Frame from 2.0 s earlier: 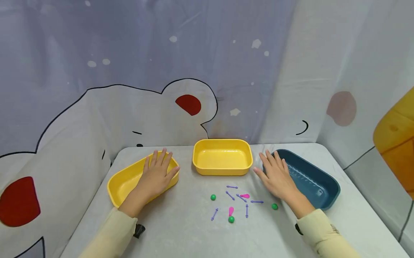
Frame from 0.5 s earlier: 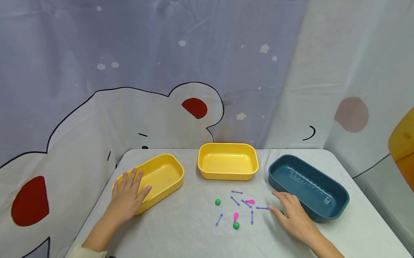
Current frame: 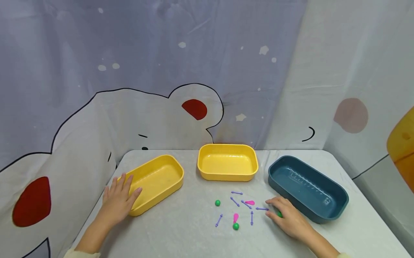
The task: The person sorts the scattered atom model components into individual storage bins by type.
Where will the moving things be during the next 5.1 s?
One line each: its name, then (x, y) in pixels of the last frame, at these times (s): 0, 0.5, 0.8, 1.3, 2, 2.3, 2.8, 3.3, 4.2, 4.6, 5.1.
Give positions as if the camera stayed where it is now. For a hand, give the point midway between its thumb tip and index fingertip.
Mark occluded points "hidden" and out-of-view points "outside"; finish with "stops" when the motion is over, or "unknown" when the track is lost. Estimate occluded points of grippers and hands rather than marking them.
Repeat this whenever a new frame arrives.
purple double-ended bond stick: (262, 209) (262, 209) (262, 210) (260, 208) (248, 199) (240, 196) (228, 192) (210, 188) (177, 176) (167, 170) (163, 165)
right hand: (262, 205) (261, 208) (262, 209) (261, 208) (250, 201) (242, 199) (229, 195) (212, 190) (180, 178) (169, 171) (165, 166)

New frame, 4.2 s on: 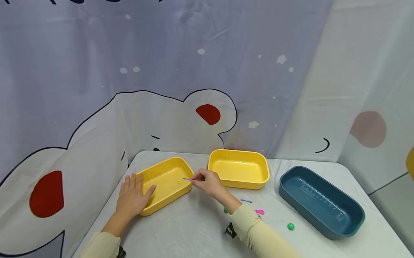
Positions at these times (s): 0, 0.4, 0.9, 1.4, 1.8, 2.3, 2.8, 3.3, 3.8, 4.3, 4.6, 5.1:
purple double-ended bond stick: (189, 179) (179, 173) (175, 167) (169, 175) stops
right hand: (190, 181) (180, 174) (176, 168) (187, 169) (200, 174) (216, 181) (234, 185) (246, 191) (248, 196) (247, 200) stops

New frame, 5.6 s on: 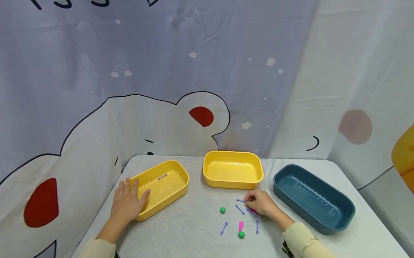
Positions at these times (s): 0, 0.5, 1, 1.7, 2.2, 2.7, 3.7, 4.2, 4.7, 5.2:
purple double-ended bond stick: (241, 201) (240, 198) (221, 187) (193, 177) (180, 174) (170, 171) (170, 176) stops
right hand: (243, 202) (240, 197) (221, 187) (194, 177) (181, 173) (171, 170) (196, 172) (217, 184) (237, 197) (243, 206)

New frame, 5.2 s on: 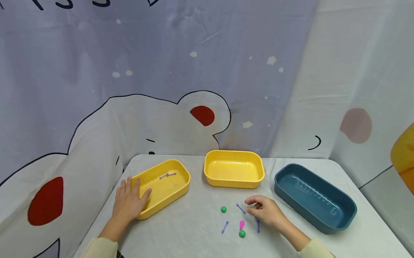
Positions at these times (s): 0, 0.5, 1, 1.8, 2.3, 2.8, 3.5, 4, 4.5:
purple double-ended bond stick: (241, 209) (241, 209) (241, 208) (234, 201) (219, 190) (200, 184) (179, 176) (171, 171) (157, 185)
right hand: (244, 205) (242, 211) (241, 212) (236, 201) (222, 191) (203, 183) (183, 175) (175, 170) (172, 168)

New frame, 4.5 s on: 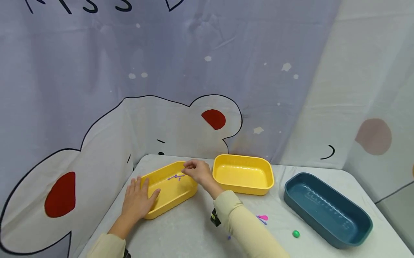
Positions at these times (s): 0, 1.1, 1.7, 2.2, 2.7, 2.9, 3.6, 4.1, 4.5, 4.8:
right hand: (181, 168) (205, 176) (229, 187) (245, 197) (257, 208) (260, 211) (262, 220) stops

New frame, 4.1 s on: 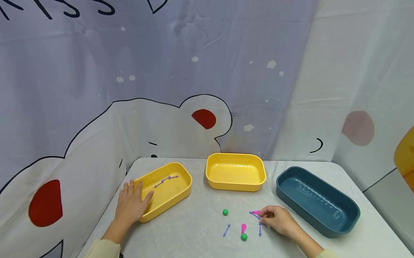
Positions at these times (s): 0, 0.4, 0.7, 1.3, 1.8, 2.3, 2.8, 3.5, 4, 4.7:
purple double-ended bond stick: (255, 216) (255, 216) (255, 215) (255, 215) (255, 213) (248, 203) (234, 193) (211, 183) (193, 177) (179, 173)
right hand: (256, 217) (256, 217) (255, 217) (255, 216) (255, 214) (249, 203) (234, 192) (211, 183) (194, 177) (180, 172)

